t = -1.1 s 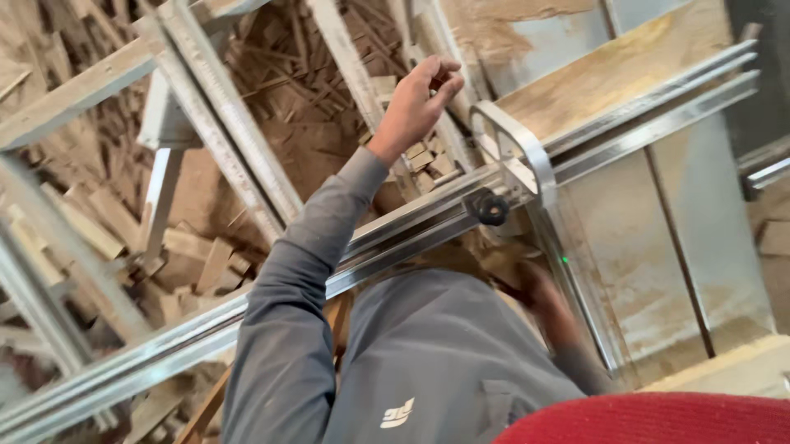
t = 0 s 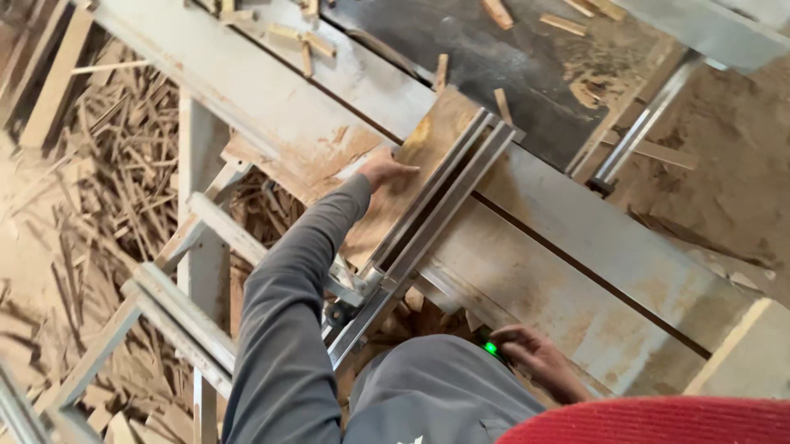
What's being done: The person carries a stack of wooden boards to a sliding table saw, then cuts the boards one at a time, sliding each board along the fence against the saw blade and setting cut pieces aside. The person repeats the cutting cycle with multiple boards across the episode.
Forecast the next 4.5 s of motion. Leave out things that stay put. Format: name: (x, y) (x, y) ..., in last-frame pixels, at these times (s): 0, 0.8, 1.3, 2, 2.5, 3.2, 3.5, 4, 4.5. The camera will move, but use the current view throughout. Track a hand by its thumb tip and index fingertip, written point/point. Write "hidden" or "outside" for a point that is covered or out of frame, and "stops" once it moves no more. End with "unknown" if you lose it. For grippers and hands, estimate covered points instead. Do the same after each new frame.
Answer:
light wooden board with a knot: (413, 173) (441, 160) (417, 145) (422, 182) (425, 177) (430, 181) (435, 182) (431, 182) (416, 178)
small wooden offcut strip: (441, 72) (441, 72) (441, 72) (441, 72) (459, 60) hidden hidden hidden hidden
left hand: (423, 170)/(403, 152) (444, 141)/(435, 118) (385, 187)/(386, 163) (395, 229)/(390, 204) (396, 232)/(392, 210) (395, 239)/(386, 226) (390, 234)/(391, 227) (397, 218)/(392, 214) (402, 211)/(393, 209)
right hand: (509, 349)/(499, 338) (480, 121)/(465, 104) (437, 163)/(467, 133) (466, 79)/(457, 71) (461, 78)/(473, 70) (487, 112)/(489, 107) (491, 110)/(497, 105) (487, 106)/(490, 102) (395, 239)/(397, 229)

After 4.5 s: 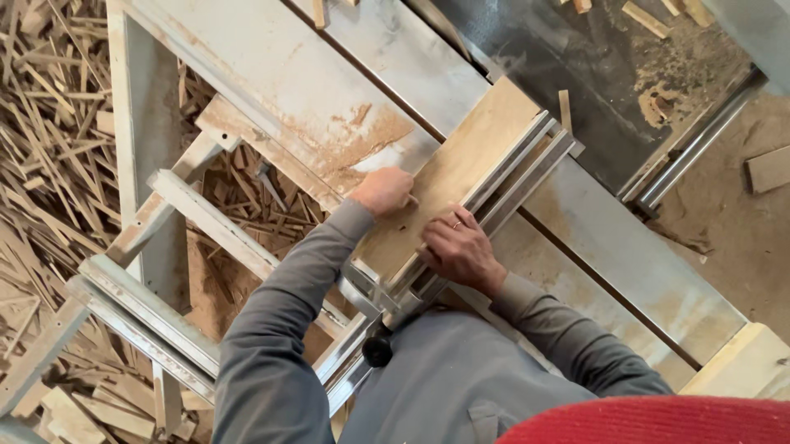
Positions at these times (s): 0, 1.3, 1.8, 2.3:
light wooden board with a knot: (447, 179) (435, 178) (417, 155) (407, 146)
sliding saw table with aluminium fence: (500, 200) (516, 209) (490, 187) (486, 187)
light wooden board: (747, 366) (747, 366) (747, 366) (686, 398)
left hand: (410, 200)/(399, 196) (406, 184)/(386, 180) (399, 186)/(397, 171) (410, 164)/(406, 154)
right hand: (420, 249)/(424, 238) (423, 238)/(432, 241) (435, 306)/(440, 290) (626, 442)/outside

